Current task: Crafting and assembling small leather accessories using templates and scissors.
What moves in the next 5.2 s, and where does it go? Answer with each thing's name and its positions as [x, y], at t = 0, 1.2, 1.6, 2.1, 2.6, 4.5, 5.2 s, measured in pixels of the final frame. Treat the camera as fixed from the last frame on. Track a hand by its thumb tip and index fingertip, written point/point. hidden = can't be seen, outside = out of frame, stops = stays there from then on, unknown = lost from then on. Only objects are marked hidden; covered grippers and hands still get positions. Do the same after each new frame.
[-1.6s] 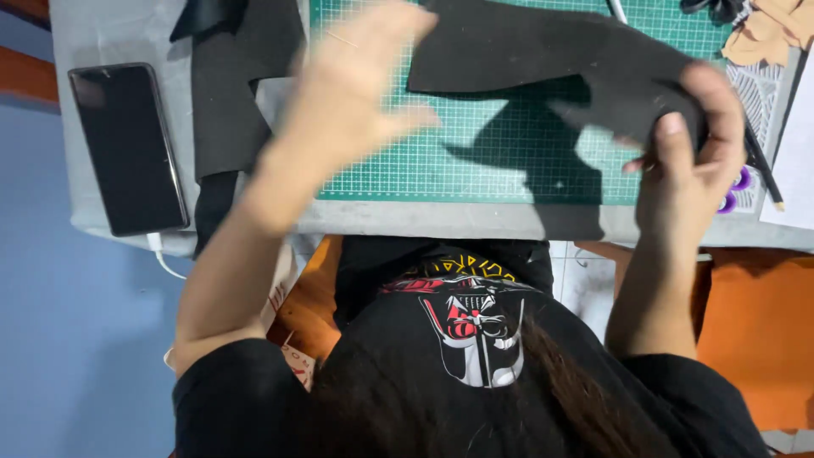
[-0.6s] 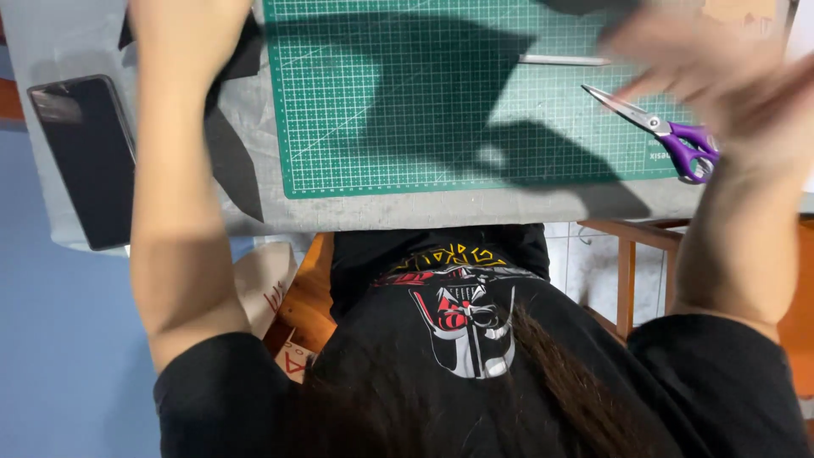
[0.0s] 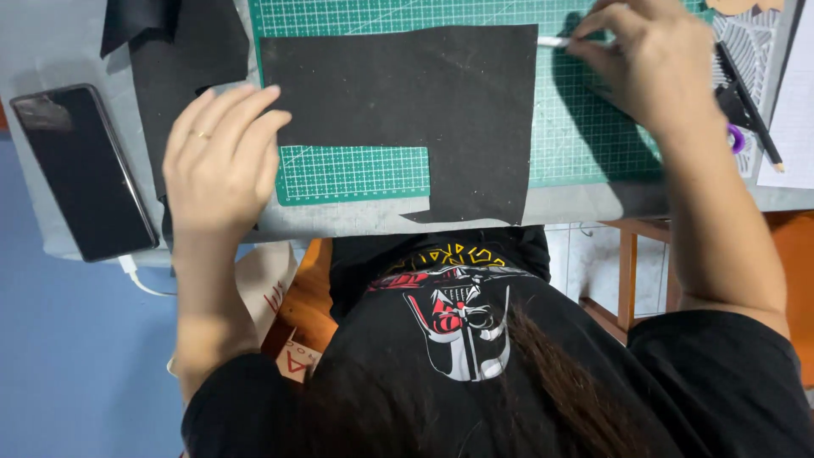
L-shaped black leather sheet: [439, 102] [446, 120] [428, 135] [400, 154] [403, 143] [435, 159] [432, 156]
silver marking pen: [566, 42] [565, 226] [569, 213] [617, 148] [579, 148] hidden [608, 102]
left hand: [266, 127]/[283, 115] [387, 108]/[370, 30] [402, 126]/[369, 63] [335, 163]/[322, 182] [354, 250]/[329, 208] [419, 211]/[408, 177] [478, 181]/[485, 143]
right hand: [582, 36]/[592, 30] [497, 244]/[504, 226] [517, 216]/[506, 208] [558, 146]/[554, 132] [518, 159]/[521, 134] unknown

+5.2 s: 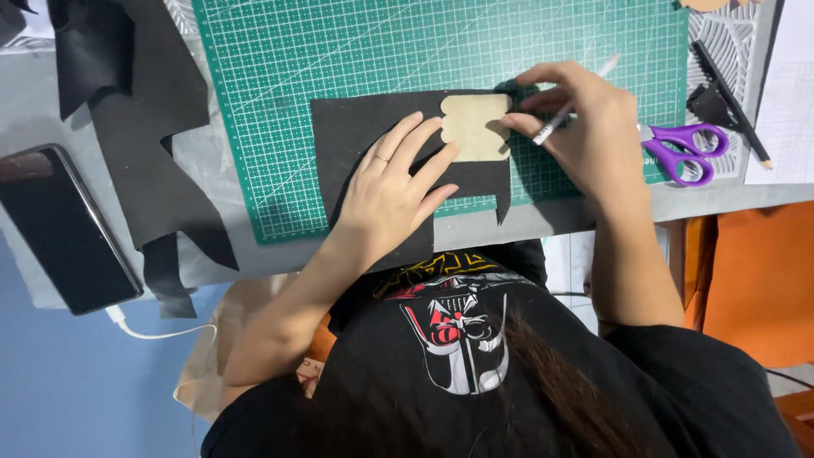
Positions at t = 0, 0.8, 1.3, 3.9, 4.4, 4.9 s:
silver marking pen: [575, 100] [574, 146] [583, 150] [472, 90] stops
beige scalloped template: [476, 127] [473, 126] [476, 128] [388, 84] stops
glossy ragged black leather scrap: [94, 57] [94, 57] [94, 57] [94, 57] [94, 57] [489, 52]
left hand: [453, 185]/[456, 146] [454, 172]/[452, 122] [462, 170]/[448, 129] unknown
right hand: [506, 127]/[524, 87] [509, 155]/[507, 141] [509, 149]/[504, 140] [577, 145]/[573, 139] [566, 137]/[559, 133] [484, 60]/outside

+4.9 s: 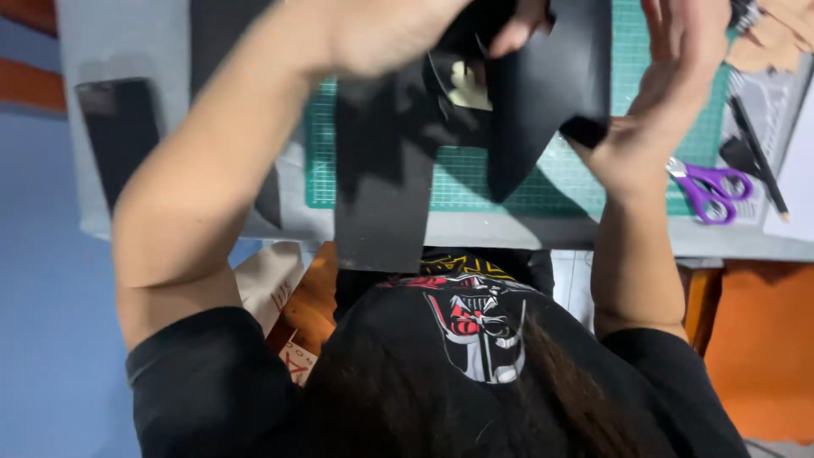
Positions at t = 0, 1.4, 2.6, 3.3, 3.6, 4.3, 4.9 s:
glossy ragged black leather scrap: [534, 83] [489, 194] [498, 234] [437, 213] [418, 174] [425, 187] [438, 188]
purple-handled scissors: [687, 176] [687, 176] [687, 176] [687, 176] [687, 176] [687, 176] [663, 149]
left hand: outside/[504, 51] [405, 215]/[439, 151] [487, 173]/[480, 185] [478, 166]/[458, 193] [492, 156]/[453, 205] [510, 212]/[519, 177] [521, 241]/[527, 191]
right hand: [544, 79]/outside [568, 146]/[547, 135] [561, 230]/[513, 240] [496, 183]/[519, 93] [522, 133]/[524, 120] [553, 171]/[557, 163] [634, 167]/[640, 149]

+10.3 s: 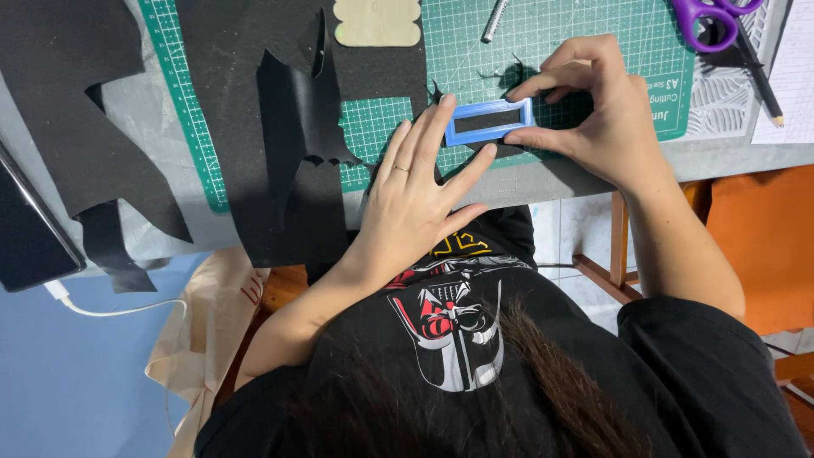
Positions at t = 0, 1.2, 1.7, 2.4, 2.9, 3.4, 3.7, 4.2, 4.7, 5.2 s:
silver marking pen: [496, 15] [496, 15] [496, 15] [496, 15] [534, 62] [572, 109] [557, 122] [520, 136] [508, 129] [507, 131]
left hand: [486, 204]/[493, 145] [485, 202]/[493, 145] [482, 148]/[464, 92] [481, 129]/[480, 101] [481, 127]/[477, 102] [481, 130]/[477, 100] [480, 129]/[475, 102] [478, 130]/[478, 102] [483, 131]/[478, 103] [486, 132]/[476, 109]
right hand: [509, 137]/[560, 64] [507, 138]/[556, 74] [508, 138]/[552, 82] [510, 135]/[543, 72] [601, 8]/outside [550, 97]/[585, 94] [528, 110]/[561, 109] [491, 120]/[516, 118] [475, 127]/[498, 127] [481, 129]/[505, 124]

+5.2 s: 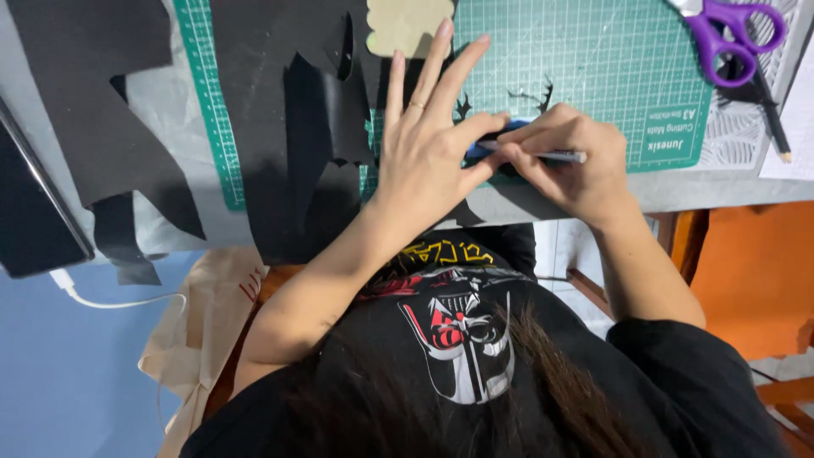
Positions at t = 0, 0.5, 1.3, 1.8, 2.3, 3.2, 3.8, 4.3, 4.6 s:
silver marking pen: [534, 151] [595, 130] [534, 137] [586, 132] [588, 134] [623, 83] [616, 102] stops
blue rectangular frame template: [506, 137] [510, 135] [510, 137] [511, 136] [512, 137] [507, 139] [507, 151] stops
left hand: [510, 150]/[502, 128] [507, 147]/[502, 130] [513, 147]/[492, 137] [508, 149]/[501, 130] [507, 152]/[502, 131] [457, 168]/[456, 145] [445, 174]/[458, 147] [447, 176]/[464, 140] [449, 186]/[466, 140]
right hand: [506, 147]/[533, 144] [556, 130]/[596, 121] [504, 143]/[541, 134] [557, 120]/[589, 122] [556, 126]/[588, 127] [538, 139]/[543, 114] [537, 152]/[547, 128] [537, 163]/[547, 137] [542, 160]/[548, 132]

